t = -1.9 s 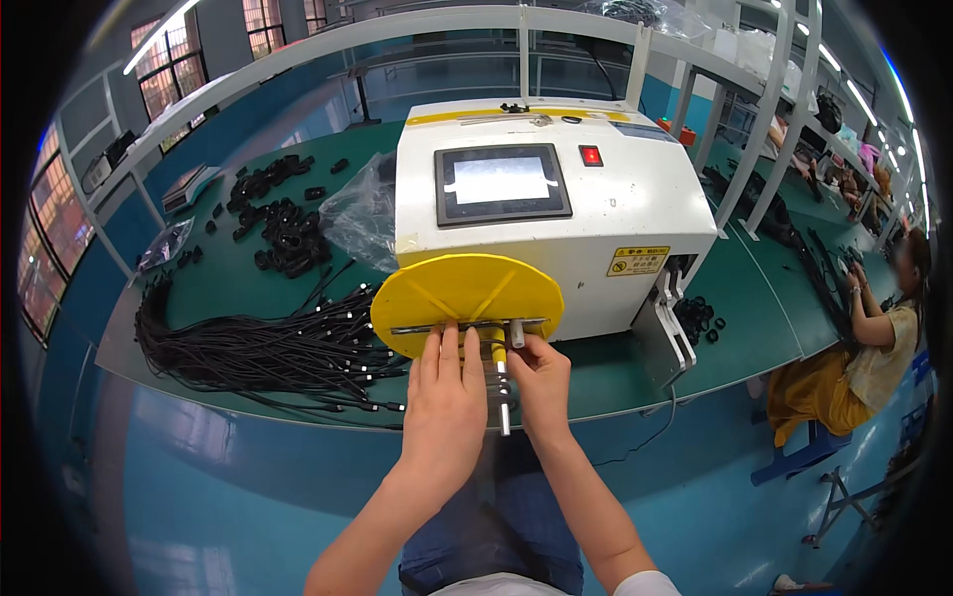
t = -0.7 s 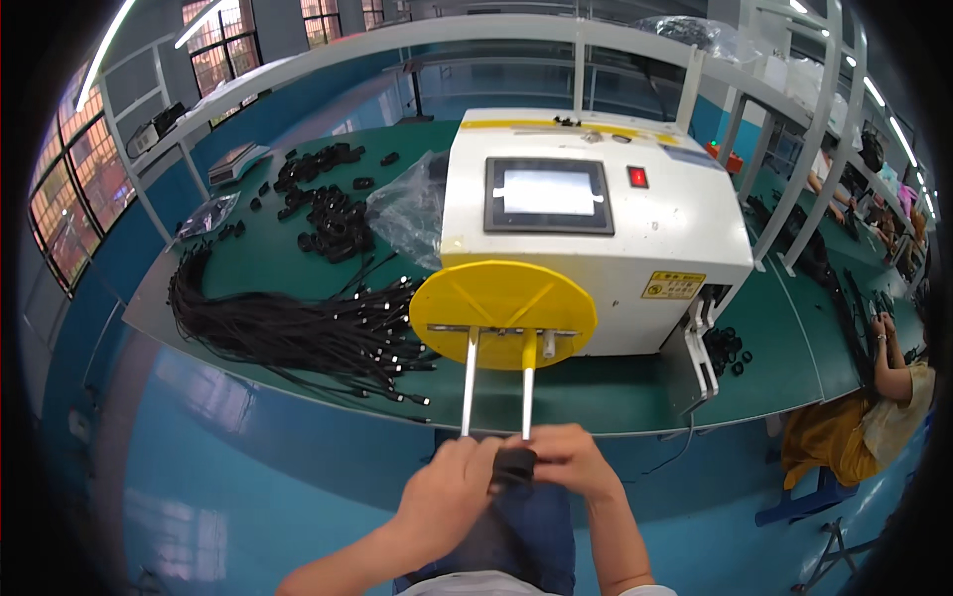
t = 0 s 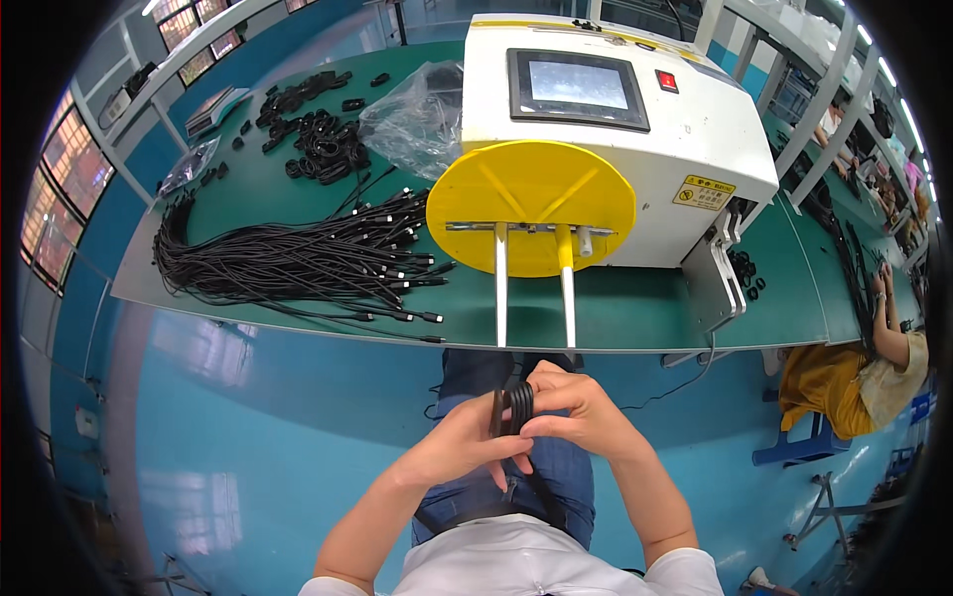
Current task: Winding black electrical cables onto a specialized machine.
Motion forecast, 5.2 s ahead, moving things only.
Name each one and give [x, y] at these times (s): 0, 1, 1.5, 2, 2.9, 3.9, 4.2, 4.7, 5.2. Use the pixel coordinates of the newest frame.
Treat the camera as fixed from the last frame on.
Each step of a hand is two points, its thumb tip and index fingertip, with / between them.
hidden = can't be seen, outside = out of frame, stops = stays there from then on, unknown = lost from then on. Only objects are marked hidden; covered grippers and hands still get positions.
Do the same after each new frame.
black cable: [515, 408] [526, 397] [515, 401] [522, 391] [515, 393] [544, 395] [536, 411] [539, 387] [541, 393]
left hand: [535, 442]/[530, 423] [512, 435]/[508, 352] [493, 399]/[523, 362] [498, 378]/[523, 345] [552, 418]/[545, 382] [521, 419]/[524, 396] [528, 417]/[533, 381] [532, 411]/[530, 334] [541, 391]/[546, 360]
right hand: [526, 439]/[516, 420] [525, 413]/[513, 415] [509, 427]/[503, 421] [517, 427]/[511, 419] [524, 430]/[521, 407] [541, 402]/[542, 389] [546, 404]/[549, 394] [565, 384]/[566, 378] [555, 380]/[563, 369]

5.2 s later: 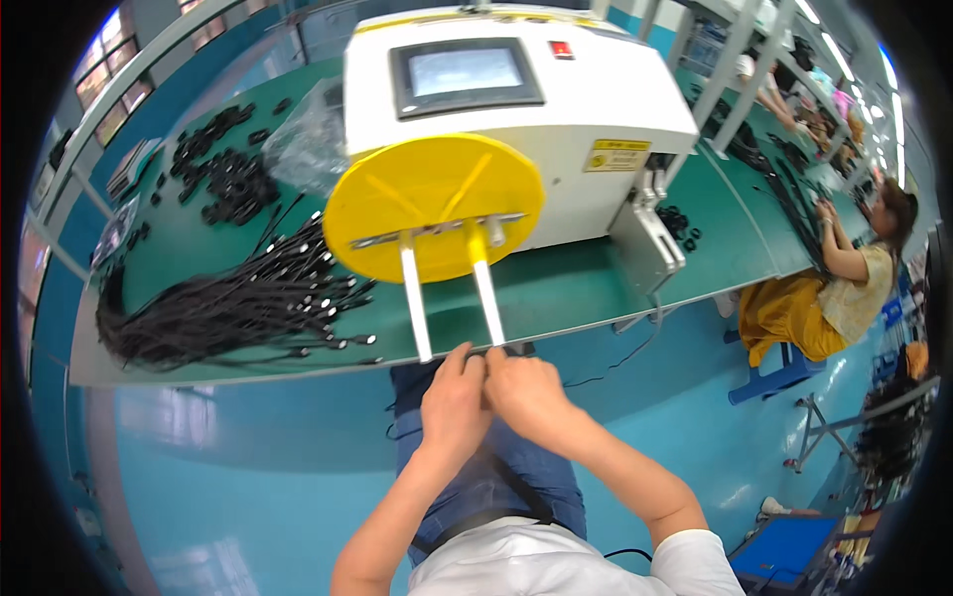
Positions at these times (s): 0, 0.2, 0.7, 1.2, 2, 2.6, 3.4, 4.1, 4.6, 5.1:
black cable: [487, 393] [495, 391] [531, 379] [545, 362] [501, 394] [486, 422] [498, 388] [508, 385] [511, 379] [518, 394]
small black cable tie: hidden hidden [675, 239] [708, 228] [572, 373] [539, 393] [506, 388] [489, 383] [484, 382] [499, 389]
left hand: [487, 391]/[484, 360] [500, 403]/[497, 376] [558, 407]/[550, 387] [569, 396]/[566, 374] [533, 436]/[530, 397] [516, 470]/[524, 427] [498, 405]/[485, 371] [484, 418]/[501, 393] [481, 379]/[481, 359] [483, 391]/[491, 375]
right hand: [497, 378]/[503, 365] [512, 386]/[523, 371] [682, 244]/[681, 236] [705, 233]/[702, 237] [579, 368]/[576, 372] [550, 387]/[543, 392] [515, 396]/[508, 380] [535, 380]/[523, 378] [523, 383]/[523, 381] [543, 390]/[536, 384]

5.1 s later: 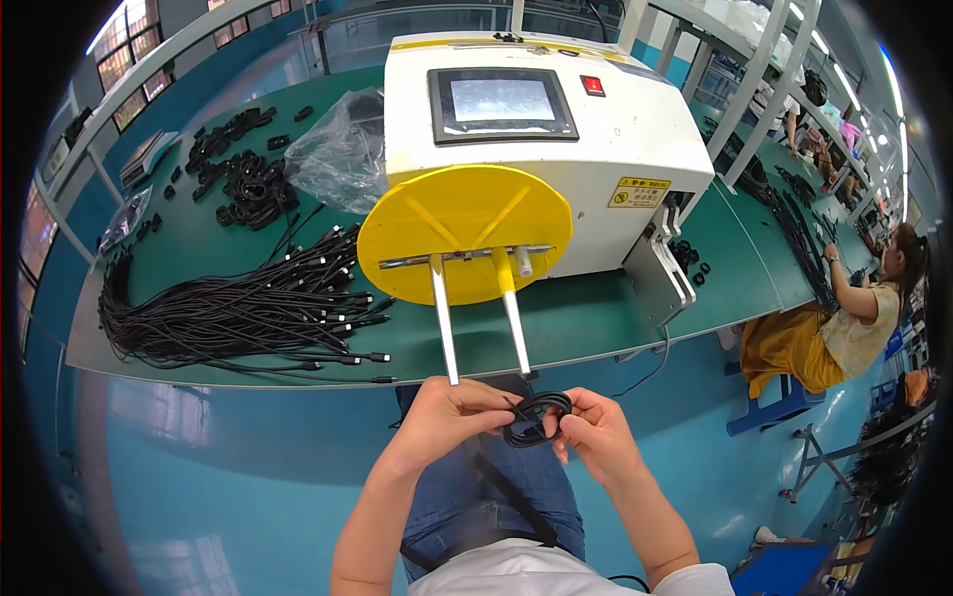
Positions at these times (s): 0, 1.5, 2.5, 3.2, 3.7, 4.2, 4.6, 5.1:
black cable: [538, 419] [529, 418] [518, 426] [495, 424] [496, 420] [498, 409] [465, 415] [473, 428]
left hand: [503, 414]/[512, 399] [517, 432]/[523, 398] [513, 429]/[514, 419] [482, 415]/[488, 380] [475, 413]/[482, 376] [483, 417]/[478, 401] [486, 414]/[468, 368] [485, 419]/[474, 375]
right hand: [562, 416]/[556, 409] [547, 422]/[536, 393] [506, 426]/[498, 440] [511, 424]/[494, 395] [510, 429]/[507, 387] [504, 428]/[505, 385] [486, 439]/[486, 405] [486, 454]/[485, 454]

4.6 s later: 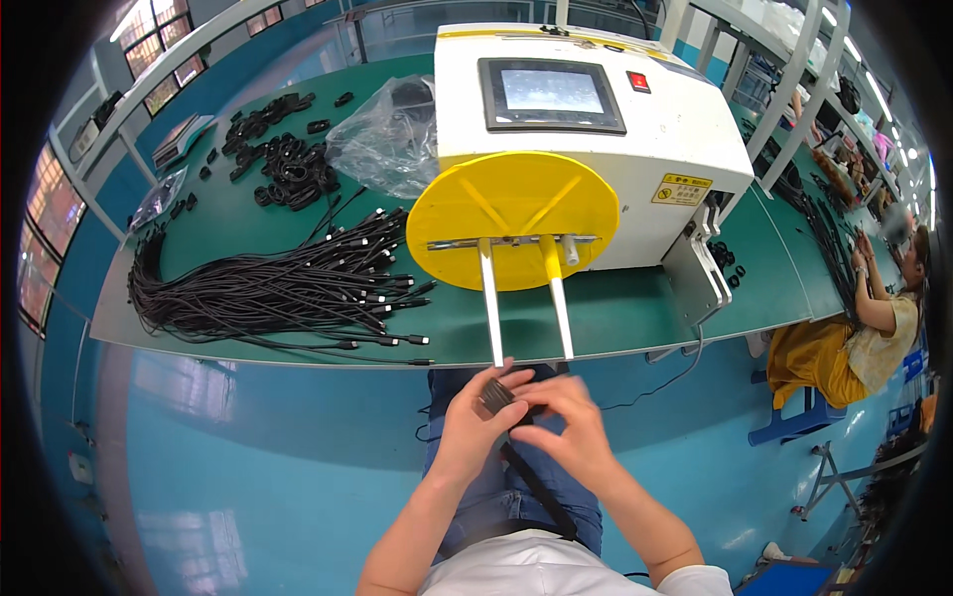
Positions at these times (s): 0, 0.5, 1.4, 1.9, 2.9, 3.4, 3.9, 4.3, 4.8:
left hand: [521, 401]/[505, 355] [519, 405]/[511, 362] [517, 401]/[479, 339] [507, 398]/[481, 343] [496, 396]/[500, 374] [502, 406]/[501, 382] [491, 393]/[497, 376] [457, 380]/[459, 352] [507, 417]/[460, 346]
right hand: [519, 426]/[522, 392] [517, 441]/[516, 441] [507, 434]/[501, 420] [510, 430]/[504, 418] [513, 417]/[512, 408] [511, 409]/[513, 384] [508, 402]/[505, 383] [512, 408]/[504, 381] [519, 412]/[502, 384]

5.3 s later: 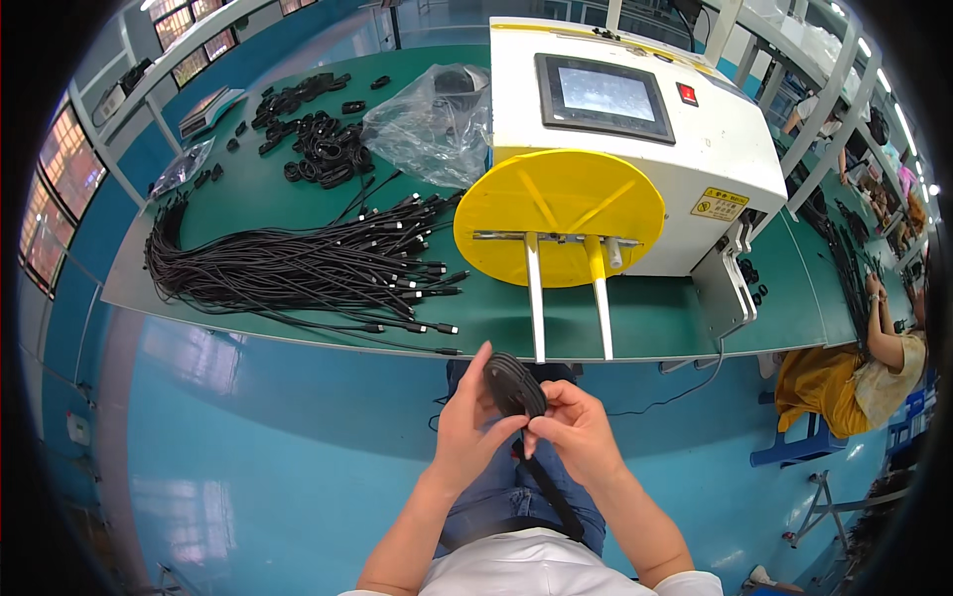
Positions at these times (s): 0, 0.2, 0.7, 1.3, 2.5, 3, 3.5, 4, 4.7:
black cable: [515, 387] [483, 382] [432, 358] [295, 174] hidden hidden hidden hidden hidden
left hand: [530, 423]/[487, 346] [468, 380]/[488, 343] [392, 341]/[436, 314] [308, 159]/[308, 176] [365, 360]/[369, 344] [378, 355]/[385, 336] [308, 262]/[307, 252] [227, 276]/[226, 269] [381, 329]/[367, 280]
right hand: [529, 428]/[520, 401] [517, 413]/[508, 388] [543, 376]/[539, 352] [546, 349]/[539, 334] [446, 358]/[436, 342] [458, 363]/[449, 344] [478, 353]/[467, 338] [477, 368]/[466, 352] [432, 392]/[417, 358]

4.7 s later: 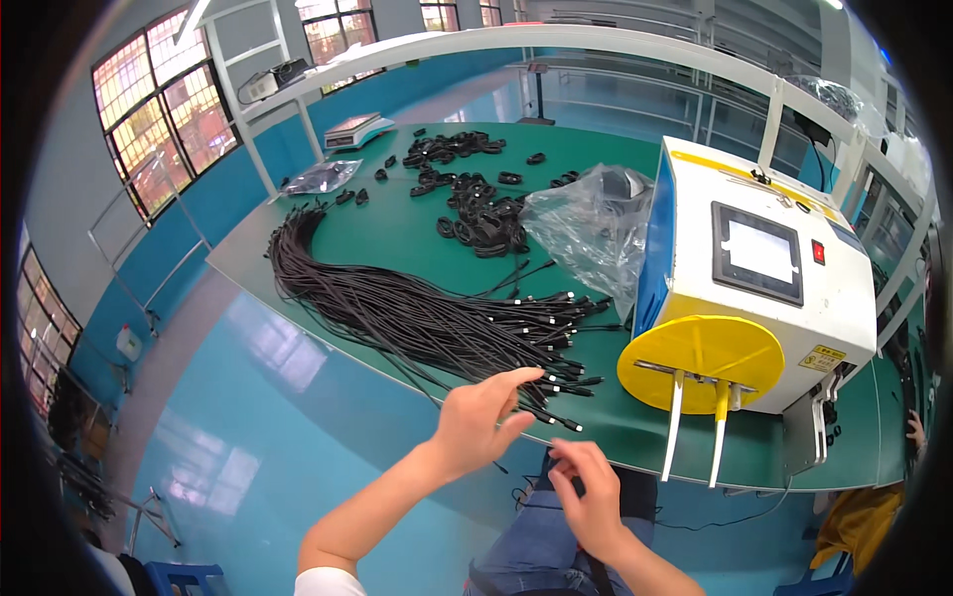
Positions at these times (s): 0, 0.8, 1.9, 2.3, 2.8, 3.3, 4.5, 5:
black cable: hidden [687, 504] [673, 366] [621, 388] [612, 388] [612, 387] [701, 422] [691, 428]
yellow winding disc with two metal prongs: [701, 367] [701, 367] [701, 367] [701, 367] [701, 367] [700, 367] [716, 369] [727, 371]
left hand: [534, 418]/[534, 373] [649, 519]/[678, 501] [670, 368]/[674, 358] [597, 392]/[608, 384] [574, 391]/[589, 382] [579, 395]/[597, 382] [669, 465]/[702, 451] [646, 463]/[663, 397]
right hand: [553, 478]/[554, 448] [699, 520]/[708, 511] [709, 410]/[718, 410] [707, 413]/[717, 413] [725, 420]/[734, 416] [744, 435]/[746, 429] [720, 455]/[723, 445] [697, 472]/[700, 462]

